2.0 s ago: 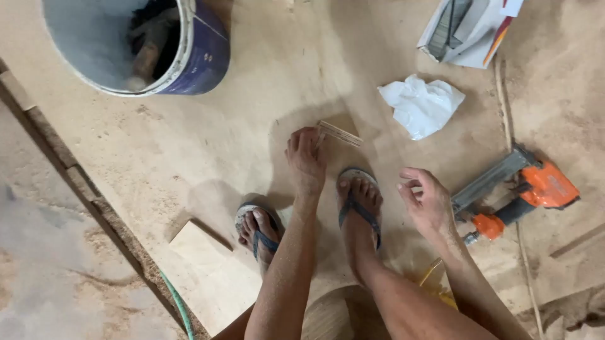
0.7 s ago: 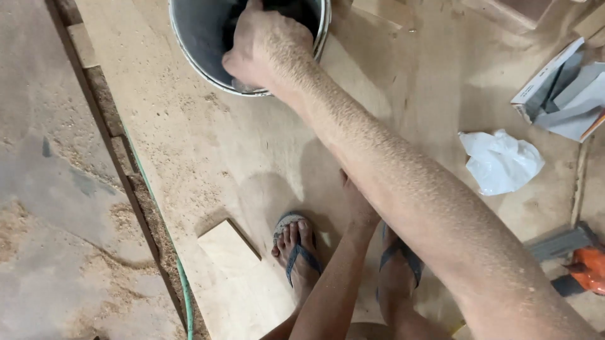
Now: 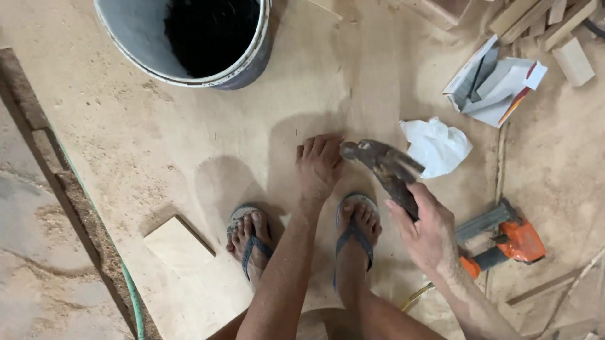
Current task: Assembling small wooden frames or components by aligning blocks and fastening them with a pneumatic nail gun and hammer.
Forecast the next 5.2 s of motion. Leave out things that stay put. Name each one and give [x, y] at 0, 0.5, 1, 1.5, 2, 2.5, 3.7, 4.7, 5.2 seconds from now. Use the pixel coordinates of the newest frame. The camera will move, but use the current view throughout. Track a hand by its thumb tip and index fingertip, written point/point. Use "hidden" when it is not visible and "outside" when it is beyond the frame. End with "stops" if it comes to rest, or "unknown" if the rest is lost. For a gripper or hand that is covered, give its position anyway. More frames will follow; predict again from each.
claw hammer: [392, 178] [406, 178] [430, 213] [483, 207] stops
L-shaped plywood frame: [340, 149] [345, 149] [350, 154] [360, 149] [358, 155] [381, 146] [381, 146] [383, 180] [414, 169]
small plywood block: [326, 6] [326, 6] [326, 6] [326, 6] [326, 6] [326, 6] [326, 6] [326, 6] [320, 101]
white plastic glue bag: [437, 146] [437, 146] [437, 146] [437, 146] [437, 146] [437, 146] [437, 146] [443, 179] [437, 186]
left hand: [340, 157]/[341, 142] [343, 158]/[340, 142] [337, 155]/[335, 142] [339, 160]/[332, 147] [344, 164]/[331, 161] [325, 48]/[337, 6] [354, 170]/[368, 135] [357, 153]/[368, 141] [327, 114]/[322, 94]
right hand: [392, 200]/[407, 185] [398, 196]/[404, 177] [417, 228]/[427, 211] [471, 136]/[499, 119] [463, 135]/[490, 116] [445, 112]/[455, 93] [428, 163]/[451, 144] [438, 175]/[452, 161] [429, 185]/[443, 166]

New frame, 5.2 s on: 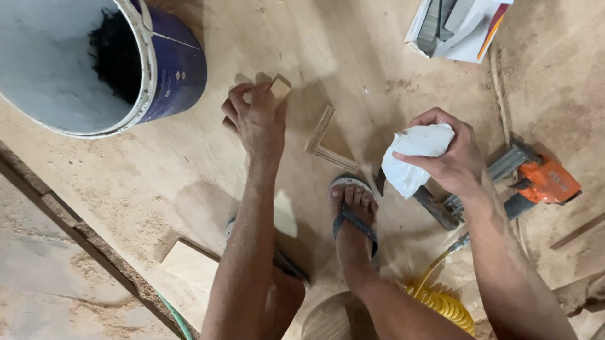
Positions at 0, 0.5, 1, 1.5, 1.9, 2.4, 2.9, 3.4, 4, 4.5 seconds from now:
L-shaped plywood frame: [321, 146] [321, 146] [321, 146] [332, 151] [323, 151] [310, 152] [307, 151] [293, 169] [321, 158] [326, 151]
small plywood block: [274, 94] [363, 131] [331, 113] [388, 144] [374, 148] [341, 143] [349, 146] [371, 150] [345, 148] [351, 142]
white plastic glue bag: [414, 156] [408, 156] [422, 142] [435, 98] stops
left hand: [284, 106]/[269, 88] [355, 134]/[362, 114] [339, 125]/[322, 108] [338, 129]/[314, 105] [340, 143]/[320, 118] [333, 161]/[328, 135] [335, 159]/[324, 134] [306, 152]/[293, 133] [344, 164]/[338, 141] [345, 163]/[344, 135]
right hand: [398, 160]/[410, 135] [393, 159]/[415, 133] [405, 134]/[439, 119] [382, 163]/[397, 138] [367, 170]/[375, 142] [337, 154]/[333, 132] [334, 153]/[339, 134] [363, 144]/[346, 157] [342, 155]/[340, 135] [344, 151]/[337, 132]

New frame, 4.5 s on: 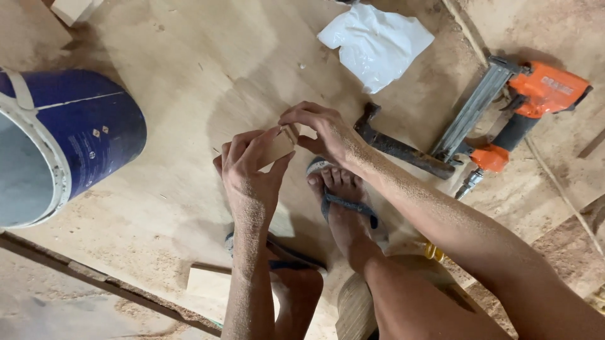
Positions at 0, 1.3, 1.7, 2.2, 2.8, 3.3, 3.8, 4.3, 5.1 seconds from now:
L-shaped plywood frame: [276, 147] [290, 144] [289, 146] [290, 145] [289, 145] [289, 144] [282, 143] [274, 149] [280, 143]
small plywood block: [291, 132] [298, 127] [298, 130] [298, 119] [301, 118] [298, 118] [288, 121] [284, 126] [288, 122]
left hand: [292, 155]/[276, 130] [299, 149]/[284, 130] [302, 147]/[284, 129] [301, 142]/[285, 128] [299, 146]/[285, 127] [299, 142]/[285, 125] [290, 142]/[274, 123] stops
right hand: [295, 140]/[277, 125] [294, 133]/[285, 117] [291, 134]/[283, 114] [300, 151]/[294, 123] [305, 149]/[294, 130] [305, 163]/[298, 131] [317, 138]/[309, 123] [322, 140]/[314, 121] [318, 135]/[305, 123]

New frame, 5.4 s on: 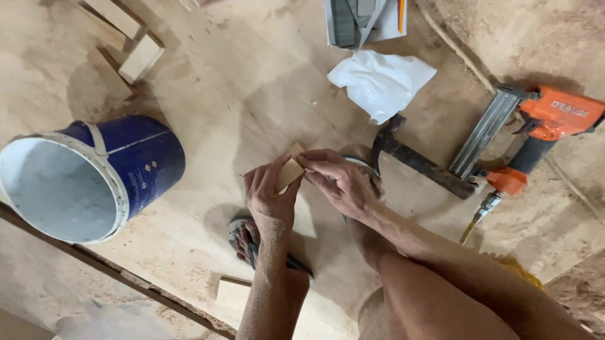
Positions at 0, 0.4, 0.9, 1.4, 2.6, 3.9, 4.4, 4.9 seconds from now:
L-shaped plywood frame: [288, 174] [288, 175] [289, 171] [290, 173] [290, 174] [288, 173] [297, 165] [300, 163]
orange pneumatic nail gun: [526, 135] [526, 135] [526, 135] [526, 135] [526, 135] [403, 167] [330, 179] [330, 169]
right hand: [308, 170]/[297, 156] [312, 178]/[298, 162] [302, 164]/[284, 148] [300, 164]/[286, 150] [329, 189]/[309, 162] [401, 197]/[420, 163] [339, 209]/[351, 180] [340, 196]/[368, 176]

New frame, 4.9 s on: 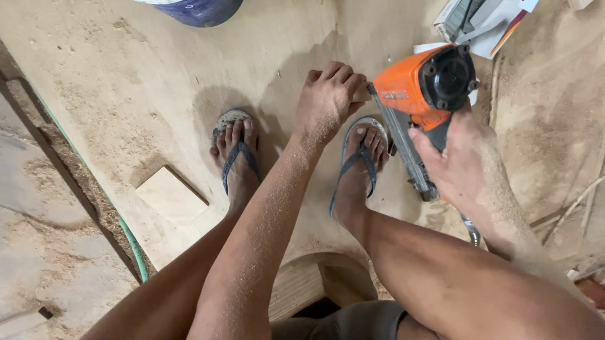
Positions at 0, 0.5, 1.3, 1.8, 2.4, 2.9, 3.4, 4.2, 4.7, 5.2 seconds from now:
claw hammer: [422, 156] [422, 156] [422, 156] [422, 156] [419, 145] [416, 148] [433, 140] [358, 88] [358, 83] [353, 85]
L-shaped plywood frame: [359, 93] [360, 92] [360, 75] [408, 122] [354, 86] [331, 86] [334, 76] [336, 67] stops
small plywood block: hidden hidden [386, 85] [384, 104] [383, 124] [343, 61] hidden hidden hidden hidden
orange pneumatic nail gun: [423, 102] [427, 113] [516, 170] [485, 178] [498, 167] stops
left hand: [358, 100]/[358, 83] [361, 96]/[360, 81] [380, 88]/[365, 63] [392, 98]/[402, 108] [350, 90]/[342, 82] [314, 67]/[299, 75] [335, 116]/[317, 59] [328, 90]/[314, 72] stops
right hand: [415, 130]/[446, 126] [416, 142]/[438, 134] [504, 168]/[517, 168] [489, 187]/[488, 188] [416, 160]/[429, 155] [413, 161]/[427, 150] [429, 142]/[427, 142] [355, 95]/[357, 110] [354, 94]/[360, 104] [352, 96]/[356, 99]

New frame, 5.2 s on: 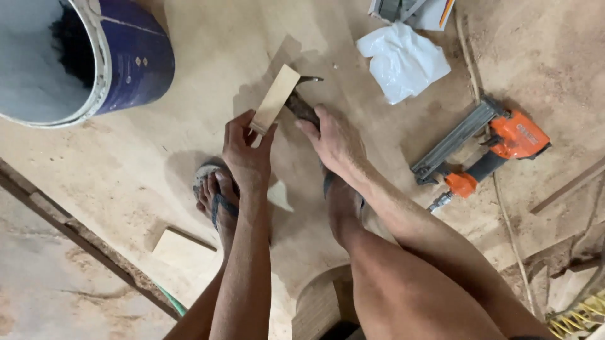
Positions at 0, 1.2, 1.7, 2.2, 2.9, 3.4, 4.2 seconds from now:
claw hammer: [301, 108] [344, 79] [341, 84] [341, 84] [348, 87] [352, 93] [352, 93]
L-shaped plywood frame: [273, 101] [271, 99] [288, 119] [258, 88] [270, 91] [263, 128] [292, 115]
small plywood block: hidden [261, 57] [276, 65] [293, 90] [287, 99] [284, 104] [317, 97]
white plastic glue bag: [403, 61] [403, 61] [403, 61] [403, 61] [403, 61] [405, 61] [403, 138]
left hand: [274, 124]/[252, 113] [245, 103]/[262, 103] [262, 108]/[269, 95] [268, 118]/[243, 100] [271, 113]/[252, 96] [271, 131]/[248, 116] [307, 112]/[297, 104]
right hand: [302, 120]/[312, 117] [338, 101]/[355, 68] [291, 137]/[295, 125] [335, 102]/[355, 80] [354, 118]/[366, 95] [394, 84]/[422, 53] [381, 133]/[390, 104]

